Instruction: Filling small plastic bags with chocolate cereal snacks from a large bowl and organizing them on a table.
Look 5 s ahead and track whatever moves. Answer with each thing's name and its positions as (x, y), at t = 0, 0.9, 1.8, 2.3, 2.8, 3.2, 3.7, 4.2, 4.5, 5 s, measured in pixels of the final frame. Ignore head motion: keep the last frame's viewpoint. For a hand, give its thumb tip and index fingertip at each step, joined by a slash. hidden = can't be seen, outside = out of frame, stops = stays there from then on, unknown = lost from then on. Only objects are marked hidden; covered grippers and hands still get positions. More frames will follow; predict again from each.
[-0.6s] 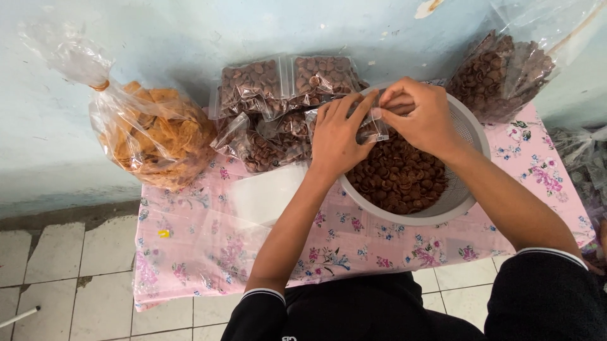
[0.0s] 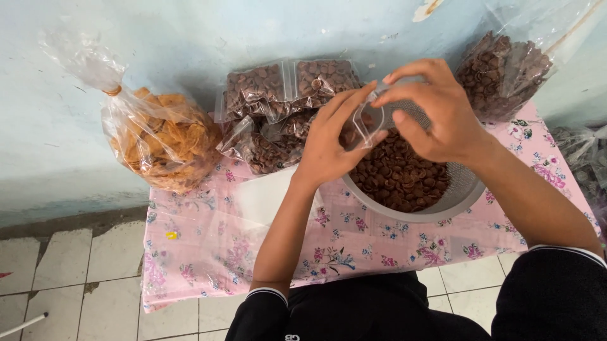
small clear zip bag of chocolate cereal: (358, 125) (357, 93) (371, 89) (370, 88) (367, 94) (367, 93) (370, 100) (376, 97) (371, 108) (355, 103)
left hand: (385, 135)/(374, 85) (348, 119)/(328, 76) (373, 117)/(348, 72) (372, 117)/(350, 83) (371, 121)/(347, 79) (372, 123)/(347, 85) (372, 121)/(353, 96) (385, 122)/(303, 68) (389, 124)/(355, 75) (377, 122)/(343, 73)
right hand: (395, 113)/(380, 101) (406, 106)/(413, 91) (414, 104)/(412, 93) (399, 108)/(407, 96) (404, 115)/(389, 117) (402, 112)/(390, 97) (402, 124)/(391, 115) (399, 110)/(394, 103) (375, 118)/(379, 117) (441, 55)/(421, 75)

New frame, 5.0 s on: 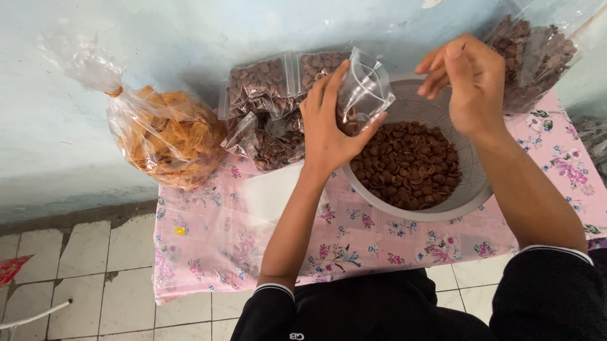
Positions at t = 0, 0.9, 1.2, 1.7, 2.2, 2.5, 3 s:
small clear zip bag of chocolate cereal: (358, 99) (374, 113) stops
left hand: (382, 119)/(345, 67) (401, 138)/(389, 75) (399, 131)/(385, 74) (396, 130)/(388, 78) (396, 133)/(388, 80) (396, 132)/(386, 80) (393, 127)/(384, 77)
right hand: (450, 47)/(430, 68) (354, 181)/(355, 156) (355, 179)/(353, 157) (348, 174)/(355, 154) (362, 176)/(354, 165) (363, 184)/(367, 168) (377, 173)/(374, 158)

